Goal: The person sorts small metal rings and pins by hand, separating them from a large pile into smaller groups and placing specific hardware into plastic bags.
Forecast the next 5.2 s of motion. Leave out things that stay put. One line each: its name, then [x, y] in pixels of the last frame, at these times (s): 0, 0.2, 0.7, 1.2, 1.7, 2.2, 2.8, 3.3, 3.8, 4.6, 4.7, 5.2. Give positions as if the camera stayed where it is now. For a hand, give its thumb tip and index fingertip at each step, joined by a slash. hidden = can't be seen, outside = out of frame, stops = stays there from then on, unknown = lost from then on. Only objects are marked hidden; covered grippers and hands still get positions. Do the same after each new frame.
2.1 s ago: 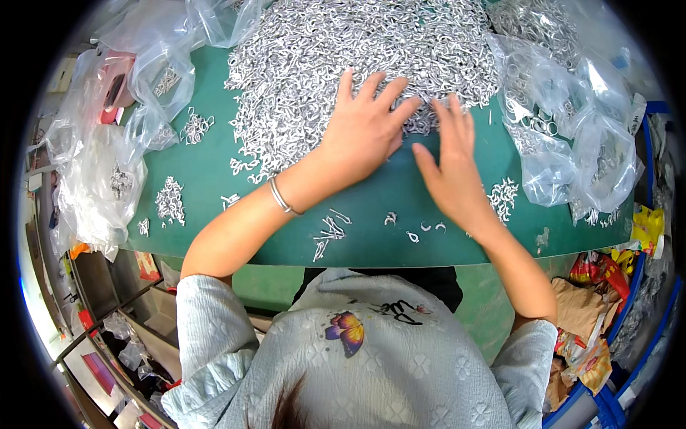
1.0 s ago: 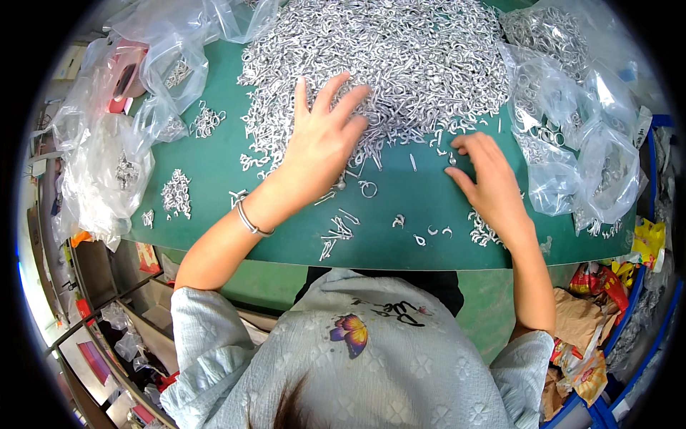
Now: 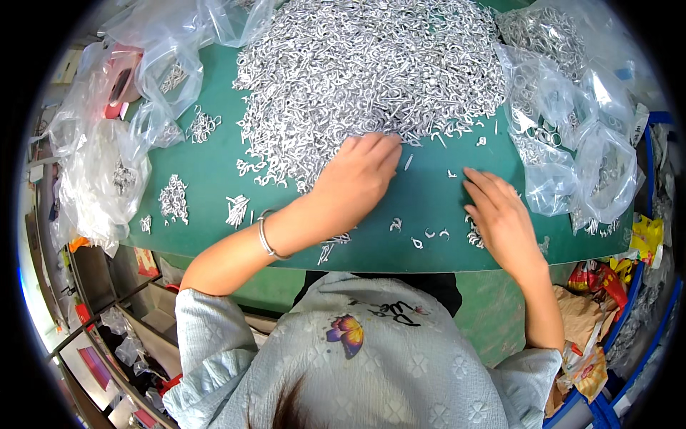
small bunch of metal clasp pieces: [396, 224] [396, 224] [396, 224] hidden hidden hidden [407, 219] [414, 222] [419, 225] [424, 237] [424, 237] [377, 284]
left hand: [386, 177]/[403, 149] [413, 169]/[433, 141] [412, 183]/[435, 156] [412, 194]/[439, 171] [420, 194]/[448, 171] [425, 186]/[448, 165] [387, 230]/[408, 207] [400, 237]/[419, 217] [398, 255]/[408, 243] [390, 288]/[407, 285] [391, 270]/[409, 269] [390, 259]/[402, 271]
right hand: [469, 209]/[467, 182] [483, 181]/[481, 153] [485, 174]/[486, 145] [475, 165]/[473, 147] [483, 149]/[485, 145] [479, 161]/[474, 142] [477, 186]/[467, 157] [439, 239]/[438, 221] [429, 240]/[424, 216] [424, 249]/[422, 226] [427, 246]/[426, 225] [395, 302]/[382, 294]

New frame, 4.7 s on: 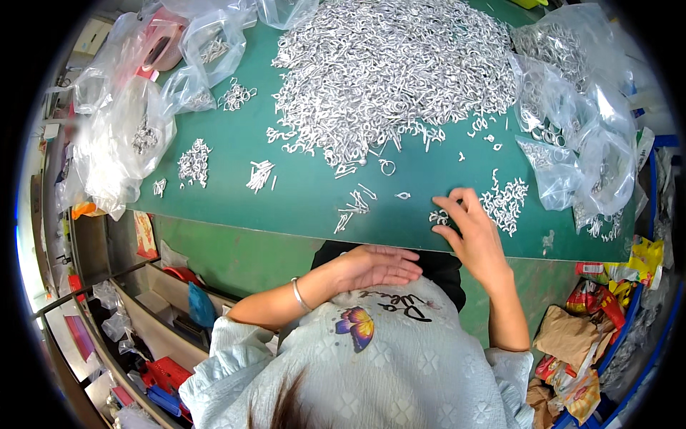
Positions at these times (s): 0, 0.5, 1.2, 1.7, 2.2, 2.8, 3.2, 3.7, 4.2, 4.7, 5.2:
small bunch of metal clasp pieces: [438, 218] [388, 266] [198, 157] [194, 162] stops
teardrop-shaped metal eyelet: [403, 195] [403, 195] [403, 195] [403, 195] [403, 195] [403, 195] [457, 204] [509, 173] [551, 146] [581, 124] hidden
left hand: [402, 254]/[418, 257] [401, 246]/[411, 259] [191, 157]/[194, 149] [373, 219]/[384, 200] [416, 200]/[430, 177] [469, 145]/[482, 133] [444, 208]/[457, 196] [472, 185]/[491, 176] [458, 180]/[479, 161] [442, 203]/[460, 180] [411, 196]/[426, 170]
right hand: [440, 230]/[440, 207] [406, 282]/[394, 272] [443, 227]/[439, 219] [419, 208]/[420, 196] [461, 199]/[458, 187] [494, 153]/[500, 147] [511, 157]/[507, 137] [490, 167]/[470, 162] [545, 171]/[533, 155] [585, 114]/[579, 108] [553, 111]/[554, 92]

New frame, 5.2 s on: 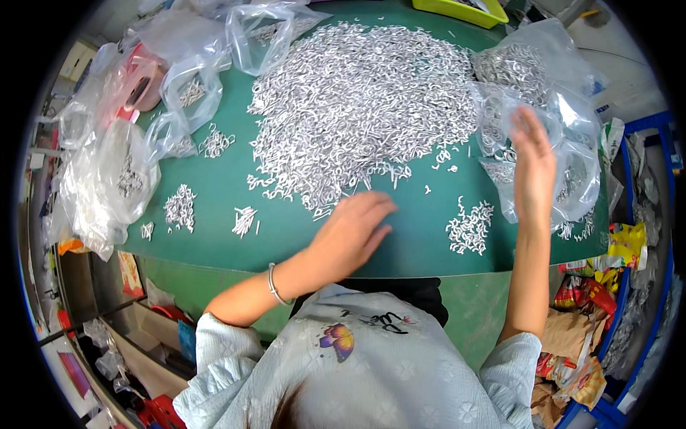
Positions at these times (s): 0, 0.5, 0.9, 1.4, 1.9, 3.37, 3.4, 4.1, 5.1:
bunch of small curved metal hooks: [469, 227] [469, 227] [469, 227] [469, 227] hidden [463, 229] [467, 230] [454, 237] [419, 301]
left hand: [385, 230]/[397, 206] [361, 191]/[373, 169] [351, 200]/[365, 179] [366, 203]/[383, 184] [396, 178]/[398, 172] [420, 303]/[434, 303] [421, 299]/[435, 300] [441, 255]/[470, 277] [440, 285]/[443, 296]
right hand: [514, 135]/[515, 116] [414, 183]/[415, 172] [413, 203]/[410, 185] [429, 202]/[426, 183] [441, 200]/[443, 190] [469, 231]/[468, 207] [472, 231]/[472, 205] [443, 267]/[435, 232] [529, 220]/[541, 216]

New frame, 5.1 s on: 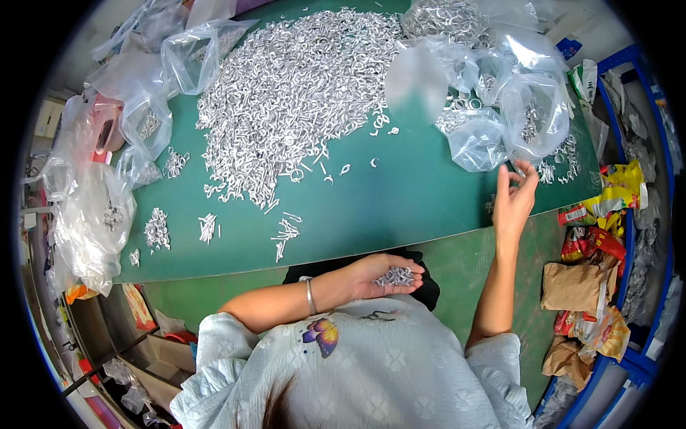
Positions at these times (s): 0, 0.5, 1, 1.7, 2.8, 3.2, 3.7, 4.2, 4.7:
bunch of small curved metal hooks: [394, 277] [470, 161] [470, 154] [469, 144] stops
bunch of long metal pins: [286, 233] [286, 233] [286, 233] [286, 233] [293, 230] [295, 229] [317, 225] [309, 220] [285, 225]
left hand: [415, 256]/[422, 268] [470, 140]/[475, 140] [480, 120]/[487, 121] [328, 283]/[337, 273] [324, 260]/[340, 255] [313, 269]/[332, 273] [332, 235]/[317, 222] [319, 223]/[312, 220] [288, 197]/[301, 202]
right hand: [497, 169]/[512, 162] [490, 162]/[486, 170] [491, 157]/[485, 173] [385, 214]/[384, 191] [295, 213]/[287, 199] [310, 233]/[297, 213] [334, 178]/[331, 172] [332, 177]/[329, 167] [294, 209]/[284, 194]

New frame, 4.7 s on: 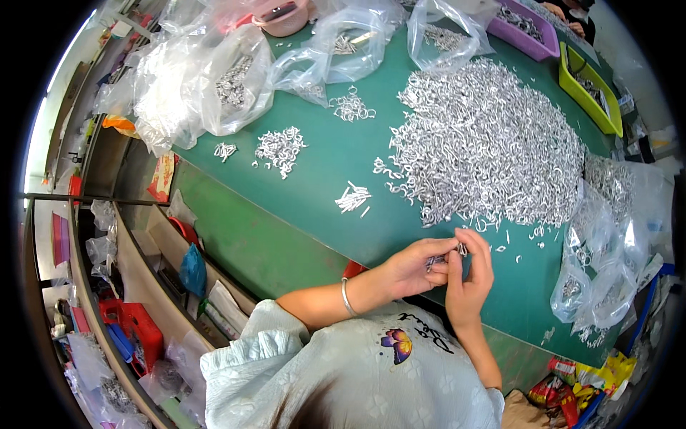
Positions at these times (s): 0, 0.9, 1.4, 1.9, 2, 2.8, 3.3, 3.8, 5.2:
bunch of long metal pins: [438, 260] [443, 43] [442, 35] stops
handful of metal swivel rings: hidden hidden hidden [442, 177] [443, 179] [448, 194] [460, 248] [494, 256] [534, 245]
left hand: [448, 234]/[457, 248] [453, 28]/[445, 29] [455, 210]/[462, 203] [442, 184]/[459, 174] [447, 185]/[466, 173] [450, 195]/[447, 201] [463, 213]/[484, 232] [478, 233]/[496, 236] [508, 198]/[511, 196]
right hand: [455, 253]/[457, 236] [510, 242]/[513, 231] [489, 235]/[490, 229] [492, 192]/[497, 184] [480, 188]/[486, 182] [485, 222]/[494, 202] [500, 244]/[500, 233] [484, 248]/[486, 240] [540, 222]/[532, 213]

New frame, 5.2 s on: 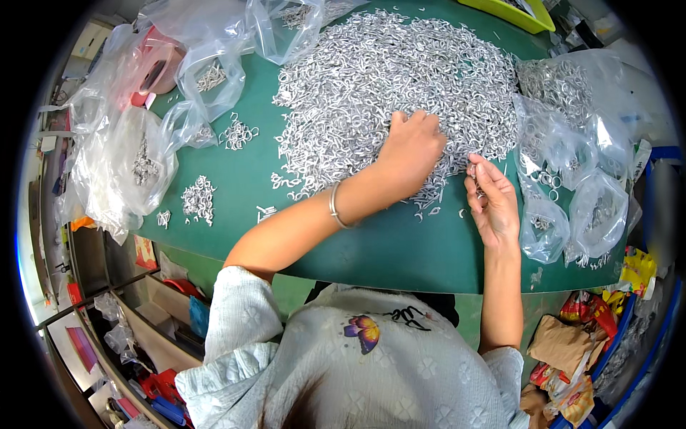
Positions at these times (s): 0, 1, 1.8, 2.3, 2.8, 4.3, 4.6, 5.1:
handful of metal swivel rings: [479, 191] [457, 214] [453, 224] [538, 210] [564, 151] hidden hidden hidden
left hand: [432, 150]/[435, 146] [434, 189]/[439, 181] [269, 124]/[270, 119] [231, 129]/[231, 124] [250, 160]/[246, 152] [378, 199]/[381, 165] [372, 223]/[388, 205] [370, 223]/[380, 192]
right hand: [477, 164]/[465, 157] [452, 195]/[441, 169] [454, 196]/[439, 195] [557, 191]/[546, 180] [568, 142]/[563, 138] [407, 193]/[415, 155] [429, 231]/[422, 211] [393, 223]/[391, 185]

